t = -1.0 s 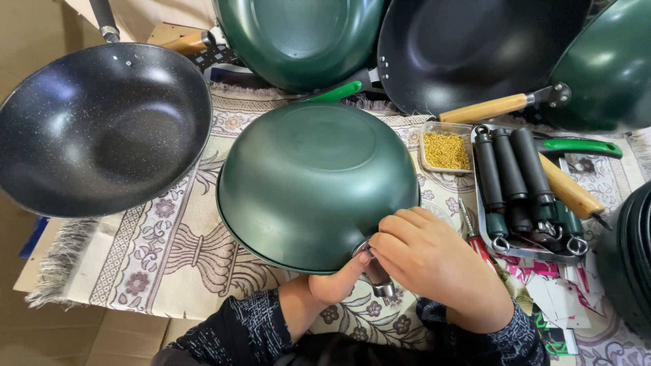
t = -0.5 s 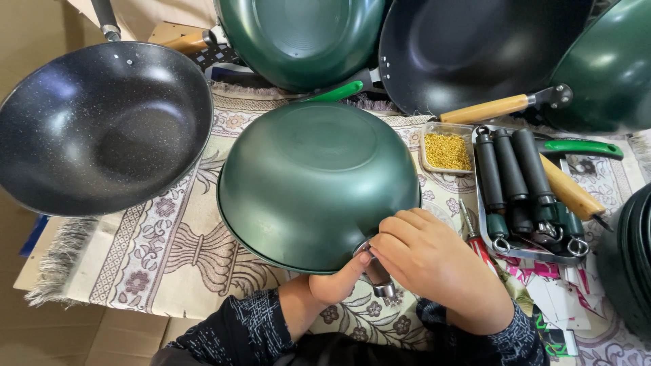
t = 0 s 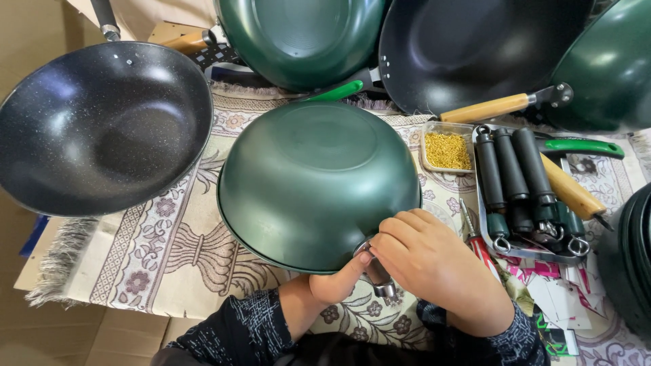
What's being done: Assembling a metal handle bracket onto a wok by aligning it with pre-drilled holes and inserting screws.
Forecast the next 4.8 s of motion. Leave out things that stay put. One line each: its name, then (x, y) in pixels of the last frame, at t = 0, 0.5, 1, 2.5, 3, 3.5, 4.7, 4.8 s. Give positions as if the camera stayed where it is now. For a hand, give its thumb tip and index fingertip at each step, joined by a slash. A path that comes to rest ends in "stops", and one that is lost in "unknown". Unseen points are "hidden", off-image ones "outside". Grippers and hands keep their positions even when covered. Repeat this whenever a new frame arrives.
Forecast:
green wok without a handle grip: (318, 186) (318, 186) (318, 187) (320, 173) (326, 167) (325, 170) (316, 166) (316, 167)
shiny metal handle bracket: (377, 272) (377, 273) (378, 269) (378, 247) (399, 245) (386, 245) (377, 243) (377, 243)
left hand: (365, 251)/(376, 254) (366, 251)/(377, 256) (365, 253)/(374, 229) (381, 334)/(377, 309) (367, 222)/(397, 204) (356, 223)/(382, 218) (342, 228)/(371, 214) (342, 231)/(371, 215)
right hand: (378, 243)/(390, 257) (376, 242)/(389, 256) (383, 243)/(393, 237) (406, 233)/(377, 178) (409, 209)/(405, 163) (413, 226)/(417, 186) (422, 235)/(411, 232) (423, 233)/(408, 231)

